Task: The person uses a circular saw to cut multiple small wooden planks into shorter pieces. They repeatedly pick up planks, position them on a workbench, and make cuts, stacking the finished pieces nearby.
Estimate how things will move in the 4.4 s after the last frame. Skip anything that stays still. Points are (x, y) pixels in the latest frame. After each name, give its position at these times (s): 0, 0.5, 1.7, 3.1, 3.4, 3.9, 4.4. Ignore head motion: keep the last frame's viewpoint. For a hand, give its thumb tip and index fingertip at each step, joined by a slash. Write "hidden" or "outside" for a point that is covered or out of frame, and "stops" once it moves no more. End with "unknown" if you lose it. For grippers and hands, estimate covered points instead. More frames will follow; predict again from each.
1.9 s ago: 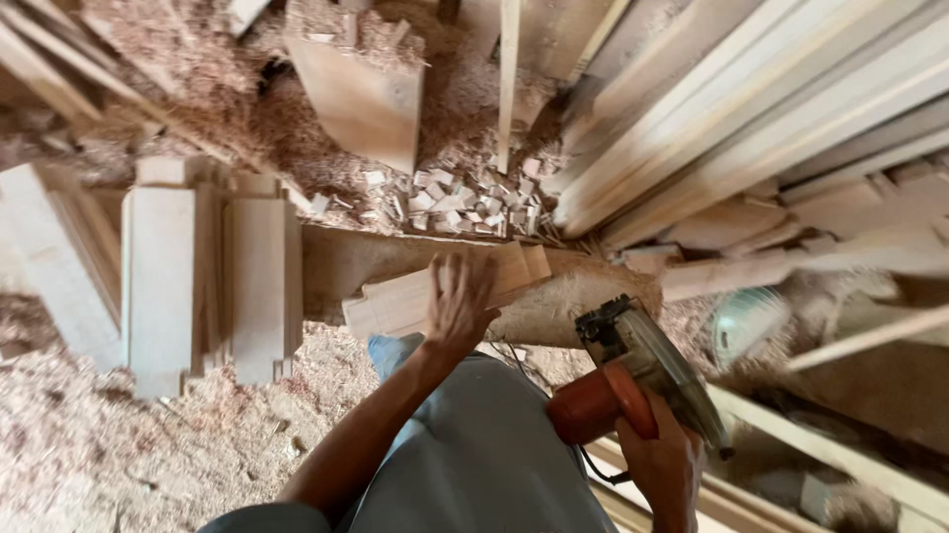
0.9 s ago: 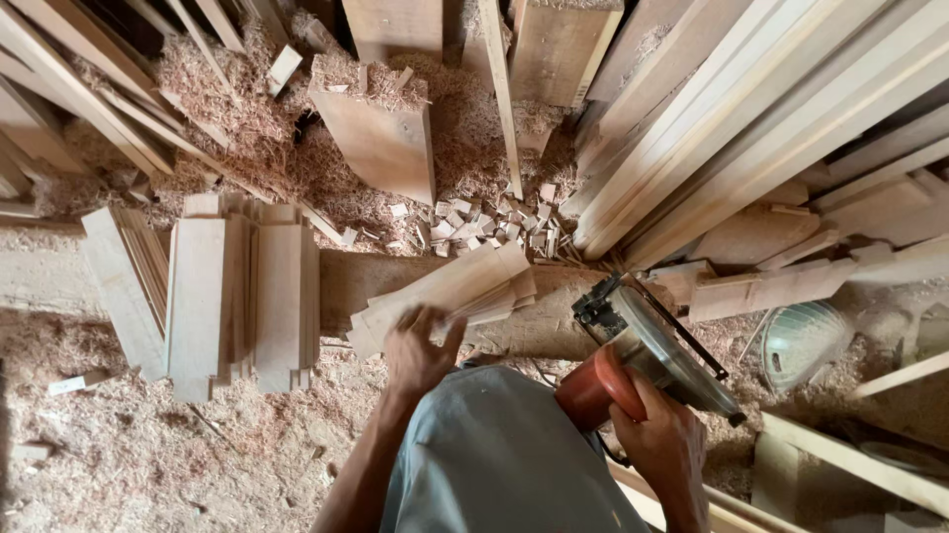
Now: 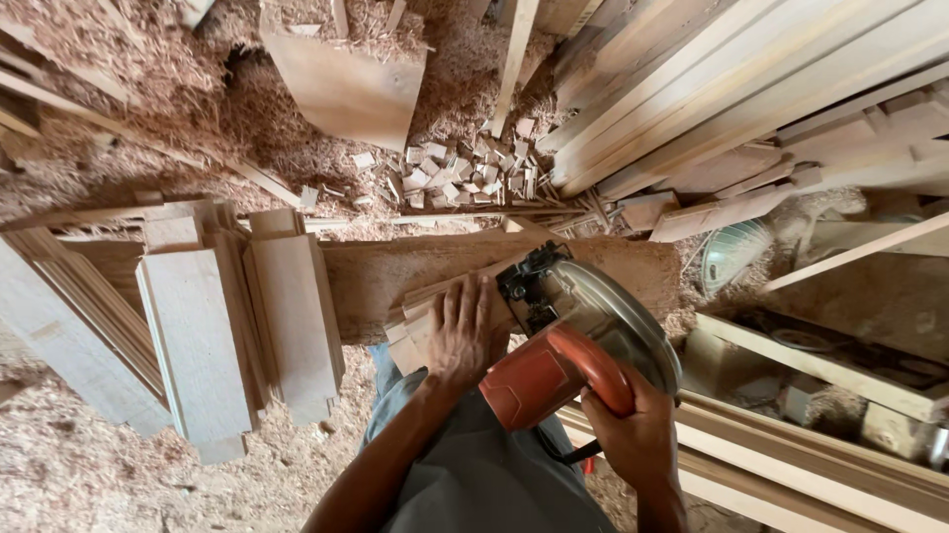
red circular saw: (578, 343) (566, 335) (558, 316) (663, 369) (640, 361) (584, 340) (576, 326)
pale pinkish tenoned planks: (472, 308) (469, 305) (471, 305) (471, 289) (468, 292) (468, 307) (470, 310)
left hand: (509, 324)/(484, 273) (507, 316)/(489, 274) (502, 318)/(492, 278) (478, 320)/(463, 283) (470, 329)/(457, 256) (510, 318)/(484, 274) (520, 324)/(495, 279)
right hand: (584, 392)/(589, 362) (586, 391)/(591, 359) (577, 376)/(583, 339) (670, 411)/(685, 387) (650, 405)/(656, 378) (595, 385)/(600, 358) (594, 382)/(599, 356)

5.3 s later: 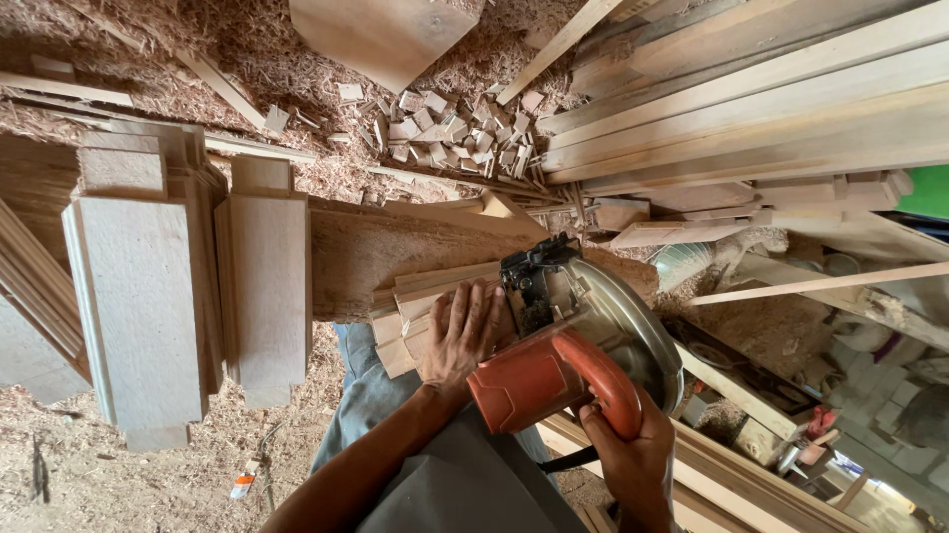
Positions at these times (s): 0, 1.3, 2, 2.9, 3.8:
red circular saw: (571, 343) (568, 305) (682, 372) (659, 322) (657, 332)
pale pinkish tenoned planks: (460, 311) (447, 307) (479, 310) (479, 310) (450, 299)
left hand: (501, 330)/(496, 289) (510, 351)/(494, 290) (664, 361)/(696, 319) (671, 309)/(675, 264) (453, 330)/(415, 273)
right hand: (587, 410)/(595, 376) (589, 369)/(603, 342) (640, 401)/(648, 357) (657, 343)/(676, 317) (661, 342)/(678, 318)

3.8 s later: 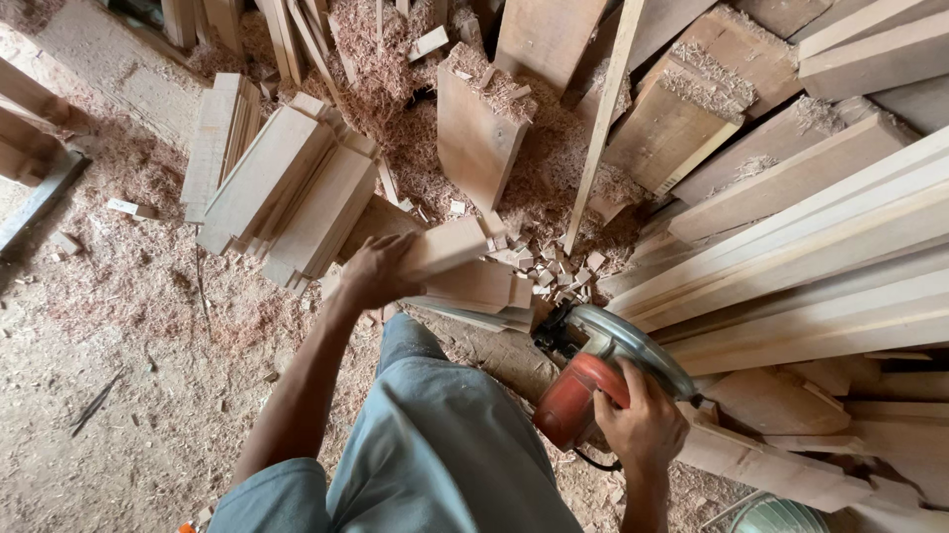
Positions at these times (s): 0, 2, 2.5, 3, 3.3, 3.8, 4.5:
red circular saw: (601, 370) (589, 360) (588, 372) (583, 362) (589, 373) (564, 392) (489, 305)
pale pinkish tenoned planks: (430, 256) (249, 175) (309, 202) (296, 189) stops
greyish tenoned plank: (467, 314) (467, 314) (467, 314) (467, 314) (451, 293) (453, 295) (441, 299)
left hand: (424, 293)/(417, 236) (259, 179)/(254, 159) (329, 244)/(276, 185) (341, 219)/(305, 179) (432, 316)/(449, 252) (434, 297)/(464, 258) (460, 298)/(467, 256)
right hand: (604, 387)/(621, 357) (586, 395)/(605, 365) (590, 398)/(610, 367) (582, 391)/(597, 353) (585, 402)/(592, 365) (540, 425)/(564, 385) (470, 327)/(491, 322)

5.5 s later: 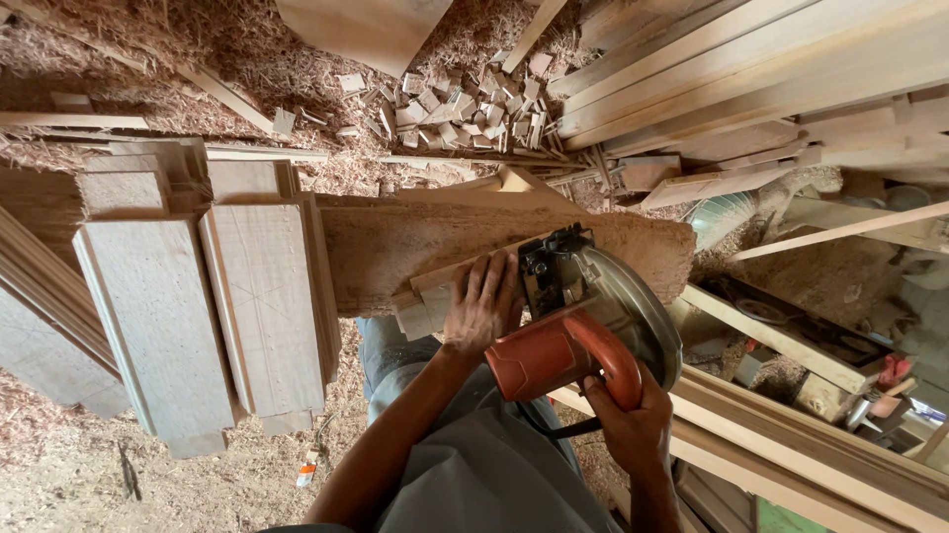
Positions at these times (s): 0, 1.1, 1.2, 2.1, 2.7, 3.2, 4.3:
red circular saw: (578, 323) (581, 299) (581, 289) (652, 372) (593, 343) (579, 318) (573, 300)
left hand: (520, 298)/(513, 256) (517, 305)/(513, 258) (519, 311)/(511, 260) (487, 308)/(474, 264) (513, 296)/(492, 252) (519, 301)/(505, 258) (507, 300)/(508, 261)
right hand: (590, 380)/(604, 347) (587, 356)/(599, 319) (587, 349)/(598, 310) (653, 414)/(666, 393) (598, 389)/(605, 357) (589, 378)/(596, 338) (586, 360)/(596, 324)

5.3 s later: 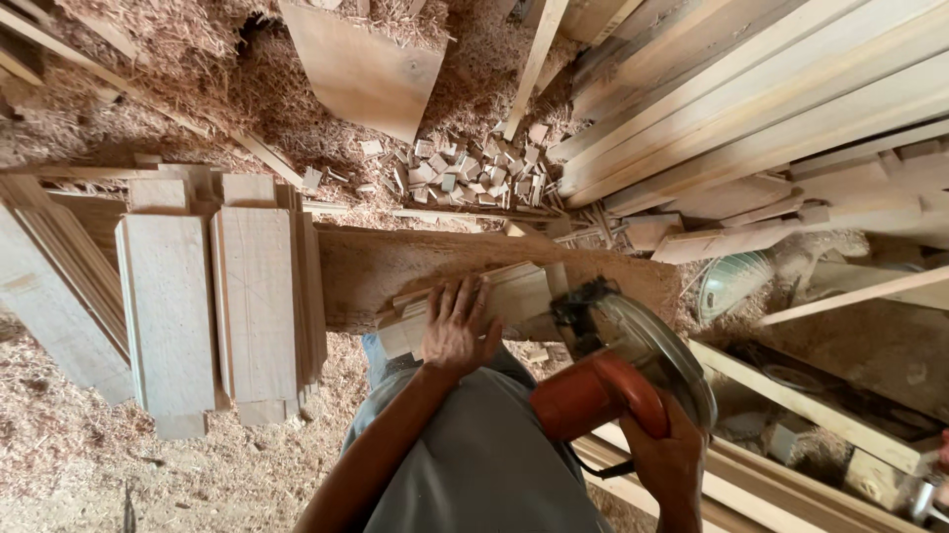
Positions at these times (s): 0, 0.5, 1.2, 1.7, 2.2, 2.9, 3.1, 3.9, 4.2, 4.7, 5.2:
red circular saw: (623, 370) (658, 372) (653, 376) (559, 357) (543, 341) (542, 334) (543, 331) (531, 300) (531, 282) (623, 378) (606, 380)
greyish tenoned plank: (472, 308) (460, 307) (485, 330) (466, 324) (449, 312) (451, 309) (452, 309) (451, 307) (443, 313) (464, 307) (461, 310)
left hand: (501, 324)/(482, 278) (477, 305)/(439, 279) (498, 331)/(475, 288) (497, 329)/(475, 289) (496, 326)/(480, 283) (494, 323)/(482, 284) (495, 323)/(482, 285) (498, 337)/(485, 286) (503, 338)/(493, 292) (462, 324)/(468, 278) (466, 332)/(449, 270)
right hand: (626, 413)/(638, 385) (634, 422)/(638, 382) (640, 420)/(655, 385) (562, 403)/(570, 372) (554, 400)/(564, 362) (555, 394)/(567, 357) (555, 391)/(568, 353) (543, 356)/(551, 325) (543, 332)/(555, 312) (635, 421)/(647, 401) (613, 426)/(623, 399)

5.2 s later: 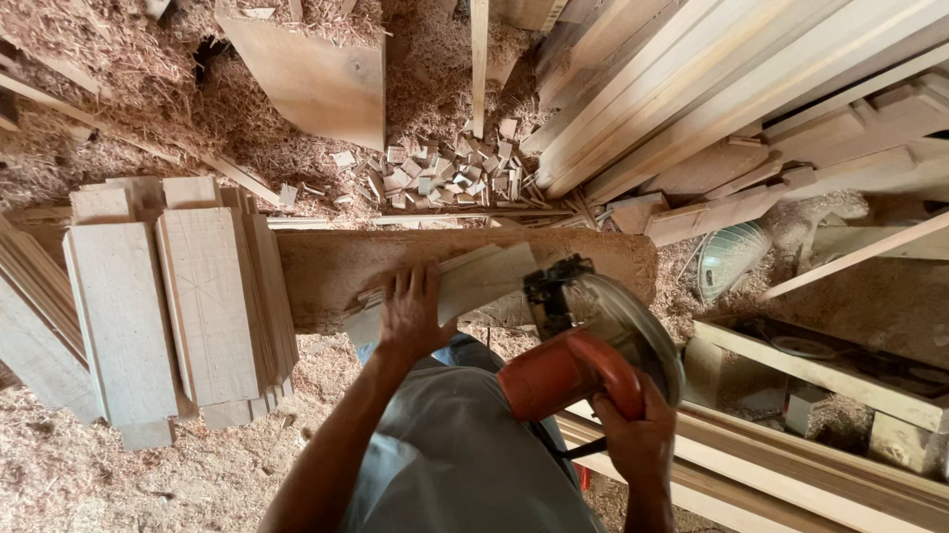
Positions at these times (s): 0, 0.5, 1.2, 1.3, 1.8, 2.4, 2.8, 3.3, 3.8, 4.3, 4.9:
red circular saw: (590, 352) (524, 331) (517, 320) (514, 317) (511, 307) (502, 290) (496, 264) (633, 352) (662, 350) (649, 322) (653, 318)
greyish tenoned plank: (442, 293) (426, 311) (427, 302) (427, 301) (428, 300) (424, 300) (413, 301) (450, 293) (452, 312) stops
left hand: (452, 319)/(430, 258) (472, 312)/(454, 269) (478, 321)/(463, 275) (477, 320)/(462, 274) (465, 318)/(464, 275) (471, 323)/(460, 275) (468, 322)/(455, 274) (477, 305)/(452, 259) (648, 352)/(696, 312) (599, 317)/(609, 274) (458, 323)/(436, 271)
right hand: (600, 397)/(609, 369) (536, 383)/(537, 340) (530, 377)/(543, 339) (526, 374)/(539, 336) (523, 364)/(536, 326) (514, 344)/(526, 313) (507, 316)/(524, 288) (626, 391)/(639, 358) (611, 388)/(595, 349) (597, 362)/(588, 344) (639, 349)/(624, 314)

